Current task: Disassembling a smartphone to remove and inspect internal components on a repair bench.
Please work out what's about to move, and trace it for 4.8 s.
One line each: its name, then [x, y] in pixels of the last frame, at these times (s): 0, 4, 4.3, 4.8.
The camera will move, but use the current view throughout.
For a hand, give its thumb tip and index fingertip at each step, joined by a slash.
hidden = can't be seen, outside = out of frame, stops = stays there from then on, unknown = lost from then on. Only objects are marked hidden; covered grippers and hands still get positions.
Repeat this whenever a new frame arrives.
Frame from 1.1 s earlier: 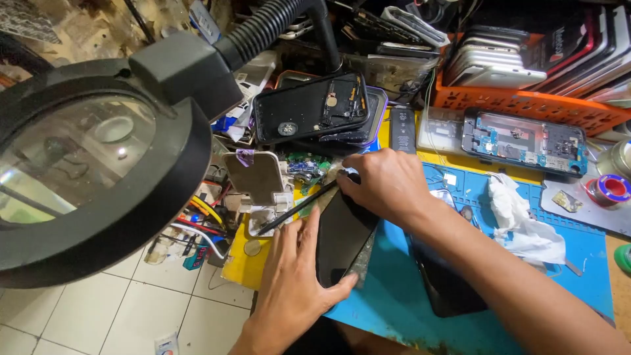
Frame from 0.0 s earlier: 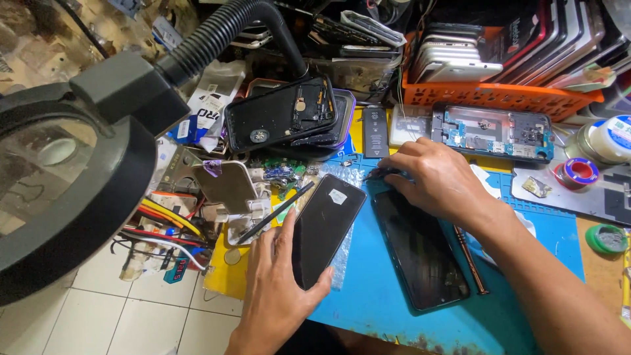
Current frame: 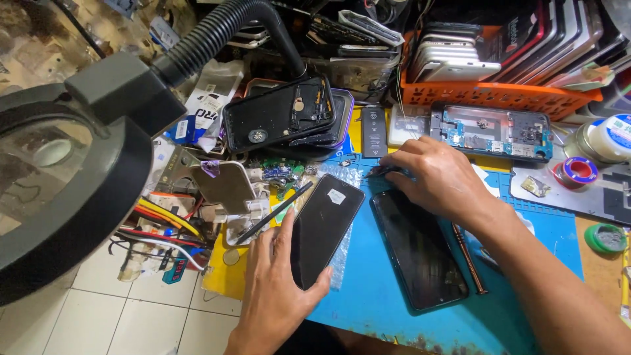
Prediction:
red and black Vivo smartphone: [419, 250] [413, 231] [419, 237] [430, 240]
left hand: [327, 268]/[289, 208] [401, 338]/[404, 287] [391, 281]/[371, 225] [410, 294]/[389, 227]
right hand: [390, 178]/[383, 162] [414, 275]/[429, 224] [415, 274]/[417, 226] [443, 258]/[439, 233]

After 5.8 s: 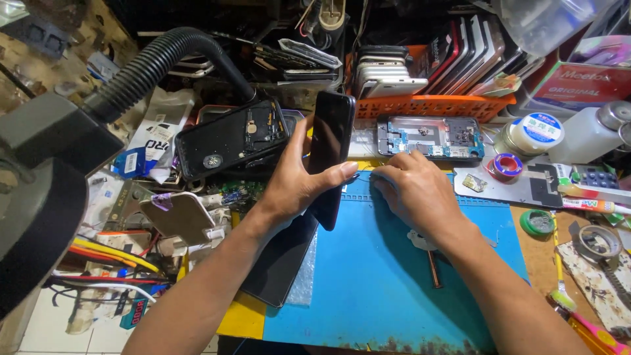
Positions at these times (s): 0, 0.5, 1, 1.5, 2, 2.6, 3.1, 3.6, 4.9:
red and black Vivo smartphone: [330, 158] [330, 163] [333, 174] [328, 174] [332, 184] [331, 173] [334, 173] [343, 174] [337, 188]
thin metal SIM ejector pin: hidden [364, 167] [369, 160] [374, 161] [382, 159] [371, 174] [362, 186] [368, 190] [391, 158]
left hand: [360, 168]/[327, 110] [348, 157]/[329, 127] [345, 159]/[339, 134] [323, 141]/[360, 157] [344, 166]/[350, 152] [342, 159]/[336, 136] [343, 161]/[336, 139] [351, 170]/[342, 137] [346, 174]/[348, 133]
right hand: [383, 182]/[376, 175] [375, 181]/[366, 174] [383, 174]/[374, 161] [387, 169]/[381, 158] [392, 168]/[387, 155] [377, 193]/[343, 188] [364, 193]/[360, 184] [356, 191]/[361, 186] [402, 166]/[405, 151]

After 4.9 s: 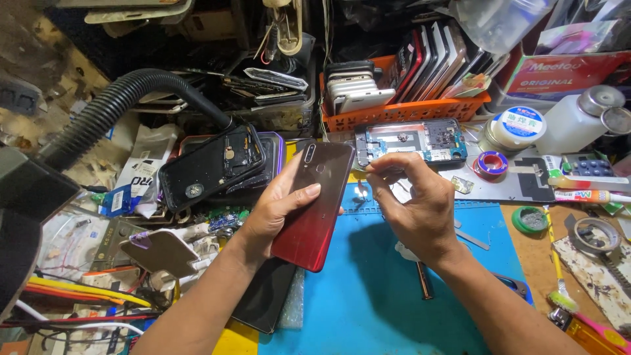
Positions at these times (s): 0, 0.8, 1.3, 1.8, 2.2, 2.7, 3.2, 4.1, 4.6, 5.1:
red and black Vivo smartphone: [314, 205] [316, 211] [322, 209] [314, 195] [326, 196] [344, 176] [318, 159] [320, 161] [314, 158] [313, 158]
left hand: [318, 190]/[320, 149] [321, 196]/[326, 154] [329, 201]/[319, 140] [322, 193]/[304, 134] [332, 212]/[324, 166] [295, 177]/[302, 150] [316, 181]/[318, 163] [321, 184]/[320, 166] [314, 176]/[314, 158] [314, 175]/[315, 155]
right hand: [374, 177]/[372, 161] [378, 171]/[377, 157] [378, 177]/[373, 174] [385, 171]/[378, 161] [355, 200]/[346, 182] [356, 201]/[347, 188] [360, 199]/[355, 171] [363, 206]/[352, 194] [355, 198]/[347, 193] [353, 199]/[347, 192]

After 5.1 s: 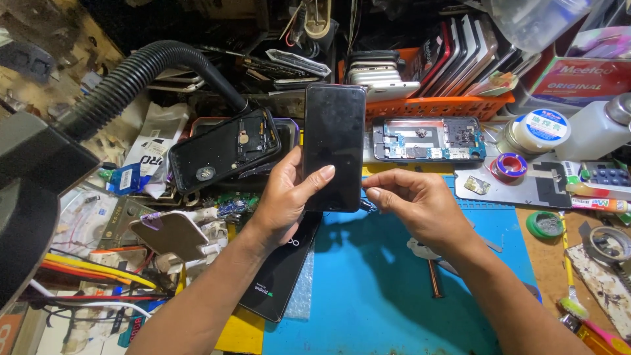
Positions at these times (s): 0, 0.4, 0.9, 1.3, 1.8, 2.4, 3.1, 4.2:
red and black Vivo smartphone: [333, 148] [324, 141] [333, 156] [356, 181] [329, 152] [321, 167] [322, 174] [336, 202]
SIM card tray: [364, 184] [359, 201] [352, 221] [352, 221] [352, 221] [352, 221] [352, 221] hidden
left hand: [334, 165]/[334, 145] [325, 159]/[325, 140] [325, 161]/[335, 154] [342, 182]/[357, 175] [337, 173]/[327, 145] [341, 177]/[307, 132] [344, 167]/[323, 133] [349, 197]/[350, 157]
right hand: [369, 192]/[363, 186] [376, 187]/[370, 179] [380, 182]/[377, 162] [385, 177]/[386, 145] [349, 212]/[349, 180] [356, 218]/[344, 192] [353, 218]/[344, 207] [341, 244]/[334, 249]

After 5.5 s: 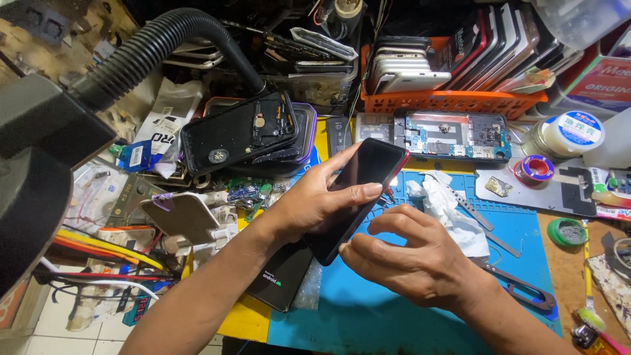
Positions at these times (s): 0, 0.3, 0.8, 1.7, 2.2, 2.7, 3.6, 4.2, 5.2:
red and black Vivo smartphone: [355, 200] [357, 201] [354, 201] [357, 202] [357, 204] [345, 172] [333, 146] [389, 162] [338, 167]
left hand: [374, 189]/[372, 145] [374, 189]/[373, 146] [375, 187]/[373, 147] [379, 191]/[374, 144] [377, 198]/[377, 149] [364, 160]/[351, 120] [373, 196]/[329, 110] [357, 179]/[328, 103] [350, 172]/[333, 108]
right hand: [354, 252]/[345, 250] [352, 253]/[345, 250] [368, 238]/[359, 236] [353, 249]/[347, 255] [379, 229]/[371, 225] [375, 200]/[369, 184] [370, 215]/[369, 182] [407, 191]/[416, 166] [351, 231]/[357, 192]

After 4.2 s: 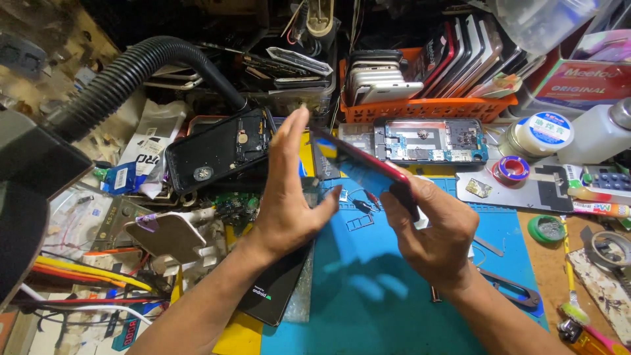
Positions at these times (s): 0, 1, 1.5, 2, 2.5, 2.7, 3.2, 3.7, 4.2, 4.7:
red and black Vivo smartphone: [367, 171] [318, 178] [331, 190] [333, 189] [332, 188] [330, 188] [323, 160] [333, 171] [362, 201] [386, 235]
SIM card tray: [360, 223] [360, 223] [360, 223] [360, 223] [360, 223] [360, 223] [360, 223] [360, 223] [389, 193] [429, 153]
left hand: [338, 189]/[304, 118] [328, 183]/[311, 121] [340, 207]/[339, 137] [348, 211]/[338, 143] [346, 212]/[337, 144] [345, 211]/[338, 144] [325, 168]/[316, 127] [324, 167]/[328, 161] [360, 207]/[362, 193] [396, 237]/[392, 226]
right hand: [385, 198]/[392, 173] [335, 240]/[338, 202] [355, 231]/[344, 201] [360, 229]/[347, 199] [356, 229]/[346, 204] [355, 231]/[341, 208] [358, 212]/[355, 196] [370, 223]/[366, 218] [375, 225]/[368, 213] [436, 153]/[438, 133]

